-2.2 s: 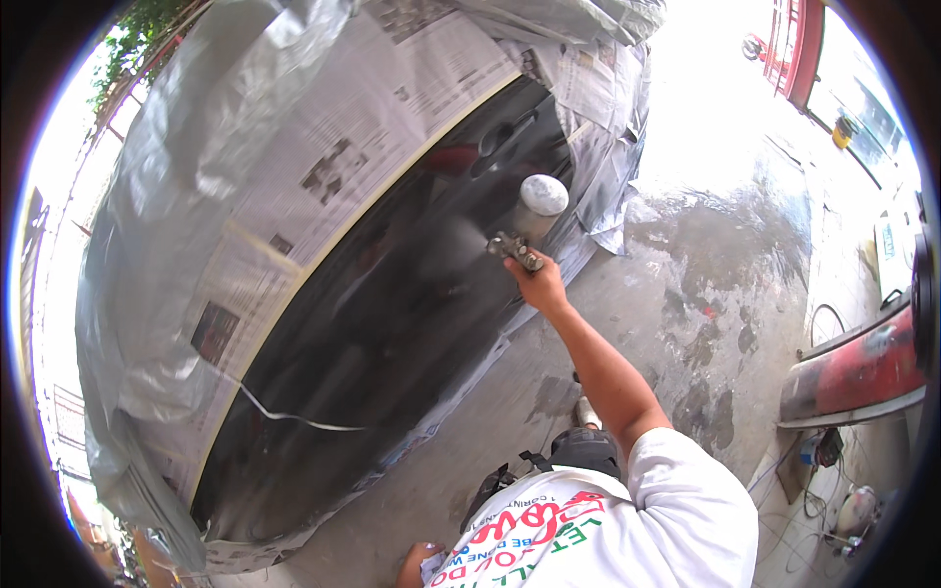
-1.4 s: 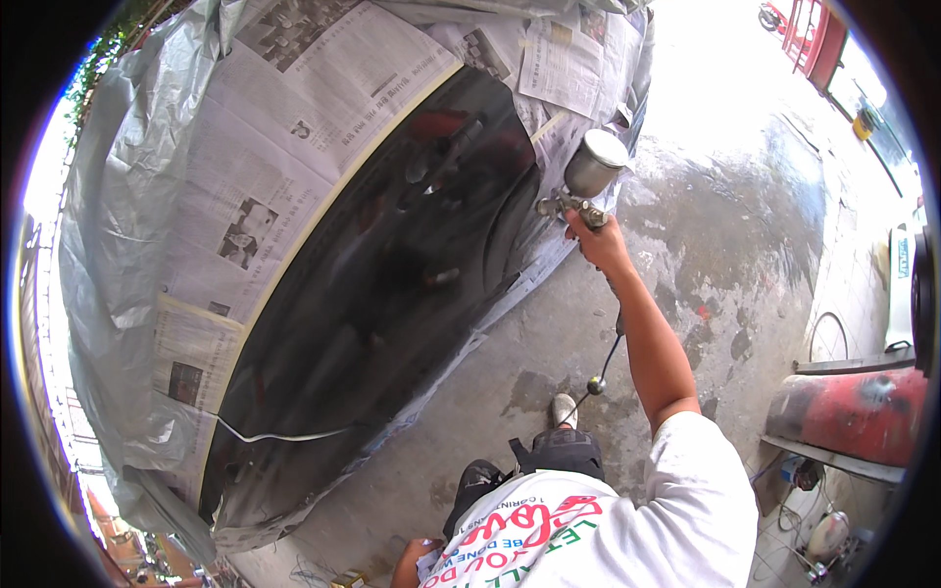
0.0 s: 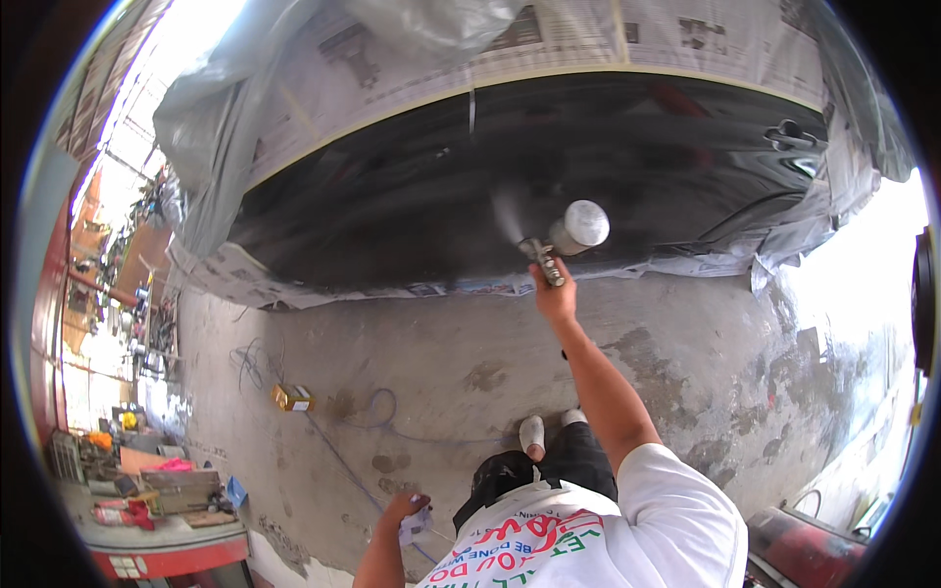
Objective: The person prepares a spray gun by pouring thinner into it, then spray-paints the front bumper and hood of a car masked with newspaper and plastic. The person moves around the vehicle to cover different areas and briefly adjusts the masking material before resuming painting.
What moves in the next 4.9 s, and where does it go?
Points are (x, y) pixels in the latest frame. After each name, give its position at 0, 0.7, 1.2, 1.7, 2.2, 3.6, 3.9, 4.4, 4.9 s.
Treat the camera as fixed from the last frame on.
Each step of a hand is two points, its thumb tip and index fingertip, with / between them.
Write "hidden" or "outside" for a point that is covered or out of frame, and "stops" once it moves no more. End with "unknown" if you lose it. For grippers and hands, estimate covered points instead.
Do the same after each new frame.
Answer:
metal spray gun with cup: (559, 243) (547, 266) (340, 285) (257, 294) (350, 277) (837, 274) (777, 362) (563, 394) (274, 426)
blue air hose: (385, 423) (361, 413) (331, 403) (289, 401) (394, 389) (708, 388) (611, 452) (413, 579) (328, 567)
white cloth rag: (415, 523) (520, 437) (358, 426) (314, 410) (363, 419) (645, 413) (453, 483) outside hidden
left hand: (431, 497)/(429, 495) (537, 415)/(537, 403) (378, 398)/(381, 398) (317, 380)/(319, 380) (384, 406)/(385, 400) (675, 412)/(679, 404) (510, 487)/(505, 484) outside outside
right hand: (535, 266)/(545, 256) (514, 273)/(528, 265) (327, 296)/(338, 283) (254, 307)/(259, 294) (337, 291)/(346, 281) (819, 261)/(819, 270) (761, 350)/(771, 353) (533, 390)/(552, 387) (269, 442)/(276, 431)

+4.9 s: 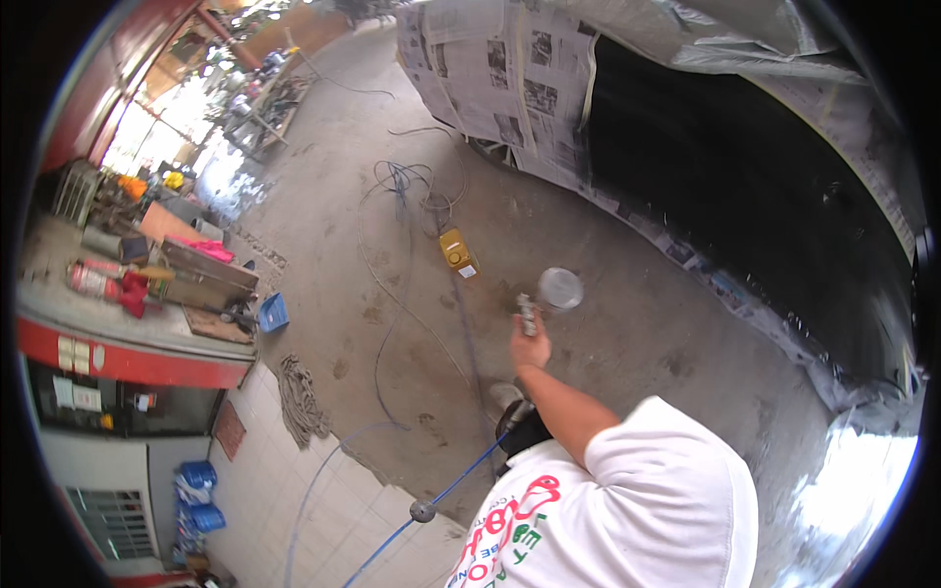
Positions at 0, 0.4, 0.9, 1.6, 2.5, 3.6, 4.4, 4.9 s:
metal spray gun with cup: (543, 300) (341, 259) (300, 174) (314, 78) (351, 23) outside outside outside
blue air hose: (438, 500) (343, 357) (276, 280) (291, 152) (308, 81) outside outside outside
white cloth rag: hidden hidden hidden hidden (299, 77) outside outside outside
left hand: outside (260, 426)/(255, 426) (236, 191)/(234, 189) (268, 145)/(268, 148) (303, 65)/(302, 68) outside outside outside
right hand: (520, 316)/(535, 307) (338, 278)/(341, 266) (295, 190)/(299, 180) (307, 87)/(312, 81) (341, 27)/(348, 24) outside outside outside

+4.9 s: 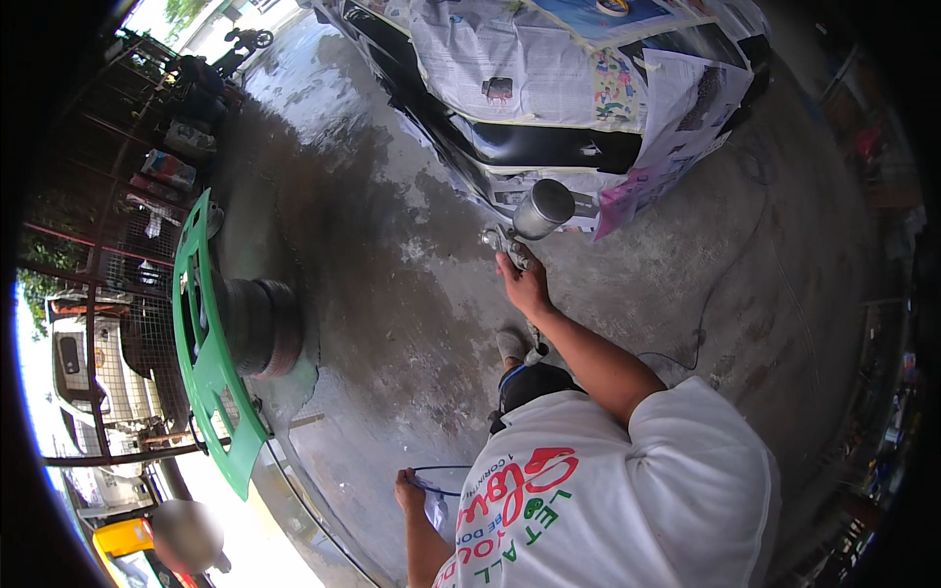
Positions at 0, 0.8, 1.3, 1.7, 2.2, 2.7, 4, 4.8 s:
metal spray gun with cup: (523, 228) (570, 205) (567, 185) (522, 176) (560, 179) (600, 192) (531, 186) (560, 163)
blue air hose: (441, 490) (343, 374) (334, 335) (337, 342) (343, 359) (346, 364) (310, 329) (320, 352)
white cloth rag: (435, 510) (323, 391) (317, 353) (326, 359) (333, 371) (333, 376) (283, 332) (302, 356)
left hand: (407, 465)/(410, 470) (331, 345)/(335, 352) (324, 306)/(324, 313) (331, 313)/(333, 319) (335, 333)/(337, 339) (343, 335)/(345, 343) (304, 293)/(304, 298) (316, 310)/(316, 315)
right hand: (501, 252)/(502, 247) (532, 205)/(543, 205) (526, 191)/(532, 196) (495, 193)/(502, 191) (525, 186)/(540, 178) (561, 193)/(581, 191) (493, 193)/(507, 193) (520, 162)/(530, 169)

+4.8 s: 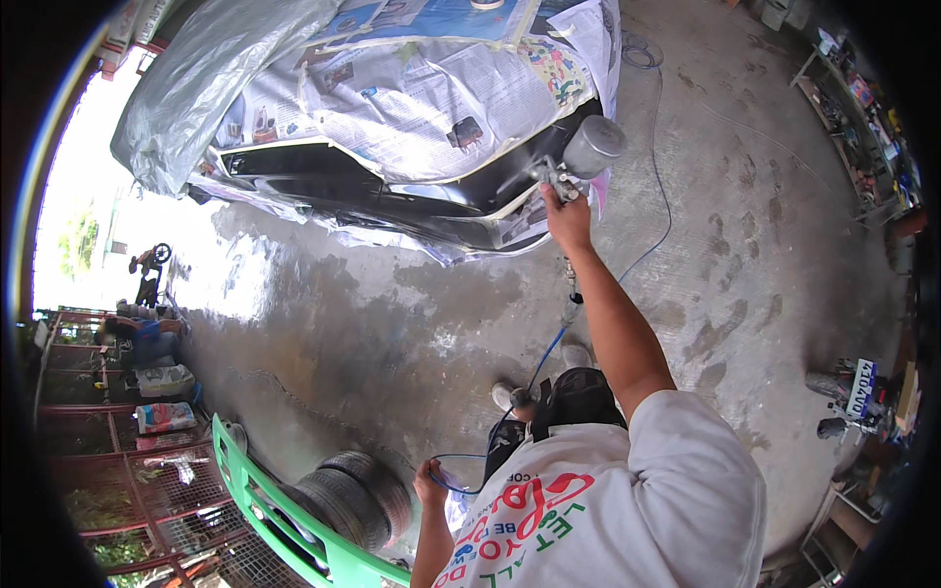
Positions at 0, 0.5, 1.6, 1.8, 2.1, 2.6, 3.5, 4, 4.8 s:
metal spray gun with cup: (573, 165) (496, 223) (516, 288) (548, 285) (524, 288) (549, 283) (544, 278) (547, 289) (559, 280)
blue air hose: (468, 491) (477, 450) (514, 395) (519, 396) (520, 396) stops
white cloth rag: (454, 507) (457, 474) (474, 395) (470, 392) (469, 398) stops
left hand: (432, 459)/(434, 463) (461, 431)/(461, 429) (512, 376)/(509, 377) (513, 377)/(507, 378) (513, 380)/(506, 381) stops
right hand: (541, 188)/(548, 189) (478, 254)/(483, 246) (501, 305)/(506, 296) (526, 293)/(532, 285) (510, 303)/(513, 294) (531, 293)/(537, 284) (527, 291)/(532, 282) (526, 297)/(537, 286) (537, 288)/(541, 282)

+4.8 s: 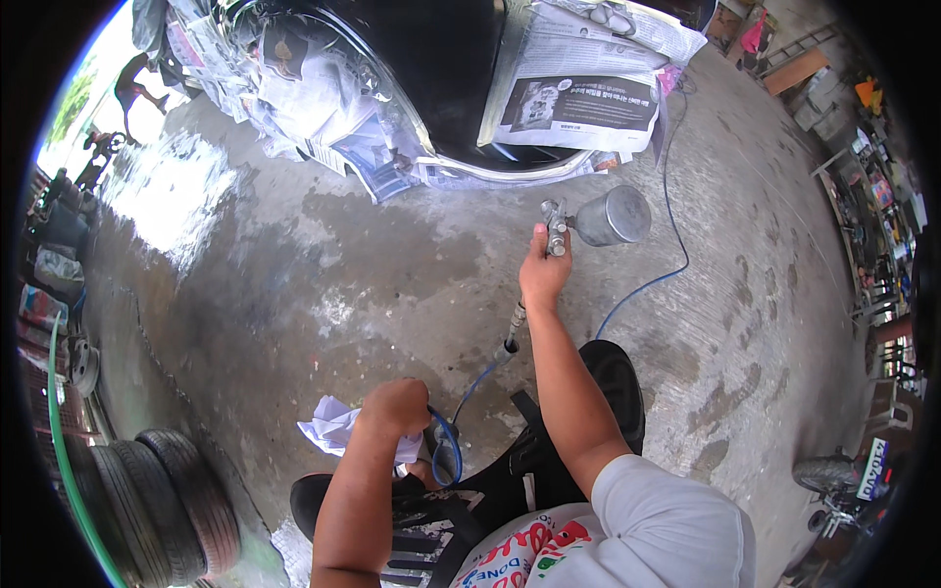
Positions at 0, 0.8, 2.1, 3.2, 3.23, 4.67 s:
metal spray gun with cup: (579, 223) (602, 226) (610, 198) (603, 53) (598, 39) (786, 186)
blue air hose: (453, 441) (456, 444) (435, 433) (477, 396) (478, 395) (475, 543)
white cloth rag: (337, 428) (337, 428) (337, 419) (345, 400) (345, 399) (310, 587)
left hand: (428, 415)/(415, 412) (433, 415)/(420, 411) (414, 399)/(422, 391) (440, 391)/(436, 380) (440, 391)/(436, 378) (333, 522)/(332, 512)
right hand: (534, 226)/(541, 222) (562, 223)/(562, 224) (582, 224)/(580, 208) (561, 83)/(563, 80) (555, 70)/(552, 72) (771, 243)/(730, 229)

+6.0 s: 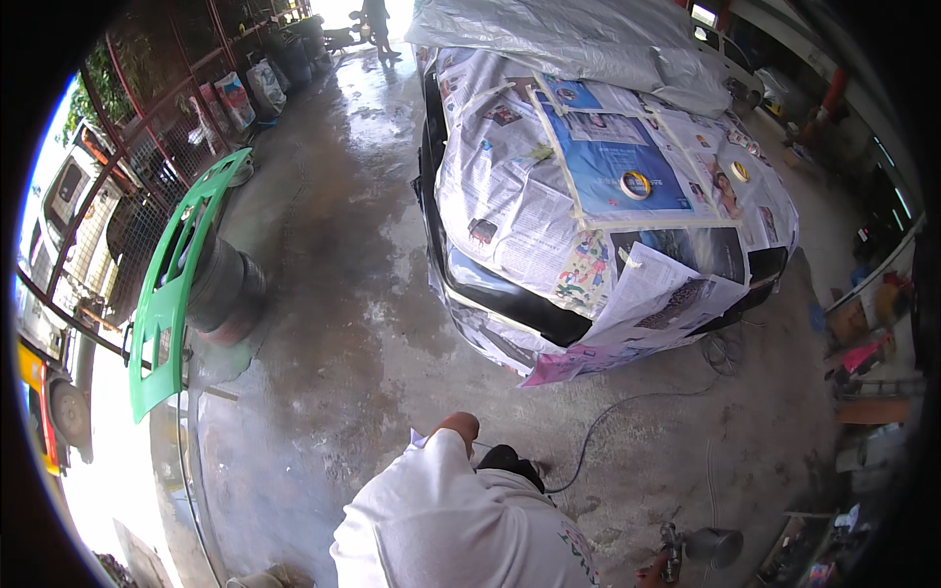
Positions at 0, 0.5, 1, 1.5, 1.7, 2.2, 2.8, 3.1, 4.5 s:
metal spray gun with cup: (688, 550) (744, 536) (822, 470) (843, 398) (844, 380) (865, 323) (863, 277) (860, 258) (843, 175)
blue air hose: (576, 470) (641, 478) (724, 485) (773, 407) (782, 373) (810, 358) (818, 293) (830, 288) (825, 162)
white cloth rag: (419, 438) (589, 467) (667, 457) (740, 381) (763, 358) (784, 369) (802, 274) (813, 275) (840, 189)
left hand: (472, 440)/(470, 436) (608, 465)/(595, 458) (683, 453)/(677, 452) (749, 379)/(745, 381) (768, 352)/(767, 356) (787, 364)/(781, 368) (802, 264)/(800, 266) (811, 264)/(809, 267) (843, 187)/(841, 188)
right hand: (664, 557)/(670, 549) (726, 545)/(733, 537) (813, 474)/(816, 468) (838, 404)/(841, 397) (841, 387)/(842, 381) (863, 327)/(861, 323) (861, 279)/(860, 276) (860, 262)/(858, 260) (842, 177)/(841, 176)

